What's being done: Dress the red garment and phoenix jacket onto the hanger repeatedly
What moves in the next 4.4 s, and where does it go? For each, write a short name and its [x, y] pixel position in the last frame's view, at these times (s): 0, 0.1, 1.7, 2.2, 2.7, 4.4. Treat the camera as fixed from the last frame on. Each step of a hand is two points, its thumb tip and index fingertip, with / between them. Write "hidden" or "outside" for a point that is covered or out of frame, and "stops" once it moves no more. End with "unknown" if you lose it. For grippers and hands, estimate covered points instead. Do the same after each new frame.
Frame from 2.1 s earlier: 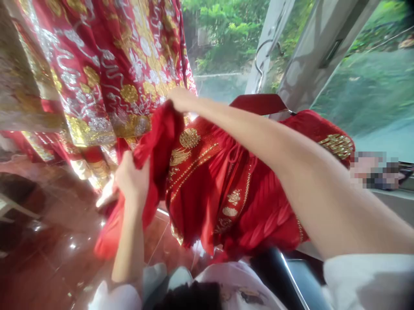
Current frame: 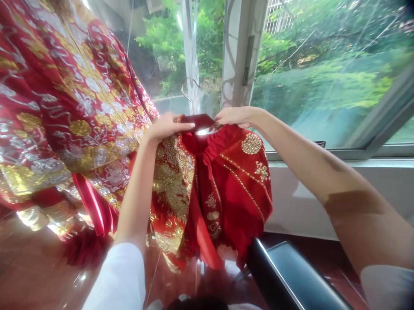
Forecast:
red jacket with gold phoenix embroidery: [173, 181] [172, 183] [172, 180] [158, 163] hidden [198, 170]
left hand: [190, 127]/[183, 129] [191, 131]/[186, 129] [212, 114]/[214, 120] [223, 117]/[222, 114] [226, 112]/[221, 111] [222, 207]/[223, 210]
right hand: [212, 128]/[211, 131] [210, 132]/[210, 132] [220, 128]/[221, 127] [240, 101]/[243, 108] unknown

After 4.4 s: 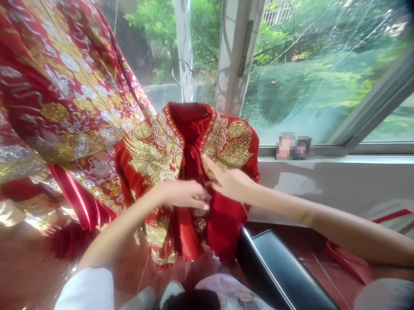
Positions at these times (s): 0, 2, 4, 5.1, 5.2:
red jacket with gold phoenix embroidery: [188, 162] [199, 163] [194, 165] [200, 167] [199, 166]
left hand: [210, 200]/[211, 202] [151, 146]/[146, 141] [150, 142]/[144, 140] [193, 213]/[197, 210] [192, 209]/[195, 207]
right hand: [215, 174]/[204, 152] [271, 153]/[272, 148] unknown

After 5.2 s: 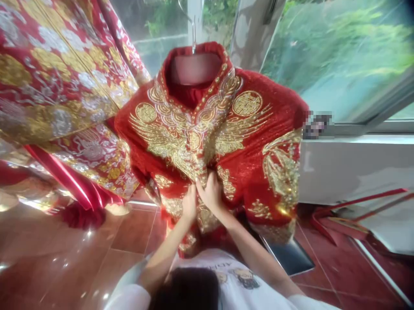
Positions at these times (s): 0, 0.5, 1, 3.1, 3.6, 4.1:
red jacket with gold phoenix embroidery: [204, 146] [201, 137] [200, 139] stops
left hand: [195, 192]/[198, 190] [177, 212]/[176, 215] [176, 210]/[179, 211] [199, 216]/[196, 215] [198, 214]/[196, 217] [199, 214]/[196, 219]
right hand: [198, 178]/[202, 172] [222, 214]/[232, 209] [216, 220]/[218, 216] [200, 216]/[201, 221] [200, 215]/[201, 220] [196, 214]/[201, 218]

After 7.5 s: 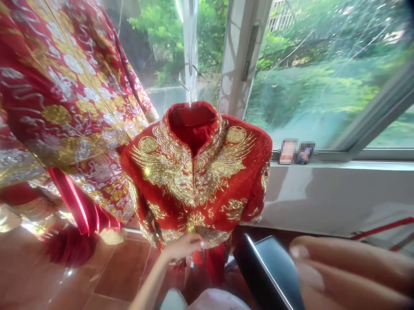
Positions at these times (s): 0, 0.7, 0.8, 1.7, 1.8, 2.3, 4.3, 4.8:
red jacket with gold phoenix embroidery: [195, 177] [200, 181] [200, 184] [204, 189] [204, 190] hidden [266, 199] hidden

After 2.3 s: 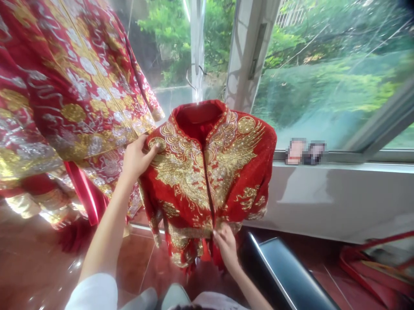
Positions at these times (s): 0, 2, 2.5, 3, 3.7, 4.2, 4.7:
red jacket with gold phoenix embroidery: [206, 177] [269, 196] hidden hidden [270, 275] stops
red pleated skirt: [201, 251] [201, 251] [201, 251] [197, 181] [197, 183] [202, 193] [204, 189]
left hand: [159, 143]/[152, 145] [140, 165]/[138, 156] [145, 169]/[141, 160] [192, 177]/[190, 171] [183, 205]/[185, 210] [197, 168]/[199, 159] [198, 191]/[202, 188]
right hand: [214, 228]/[223, 234] [302, 156]/[295, 162] unknown

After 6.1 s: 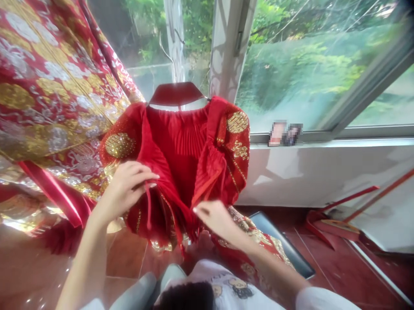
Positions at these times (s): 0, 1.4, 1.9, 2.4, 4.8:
red pleated skirt: [181, 177] [179, 191] [188, 214] [184, 230] [176, 196]
left hand: [146, 181]/[154, 180] [94, 130]/[92, 126] [135, 199]/[133, 193] [124, 210]/[127, 201] [88, 96]/[78, 107]
right hand: [194, 213]/[196, 223] [222, 121]/[221, 119] [229, 174]/[226, 171] [239, 168]/[226, 168] [242, 121]/[243, 129]

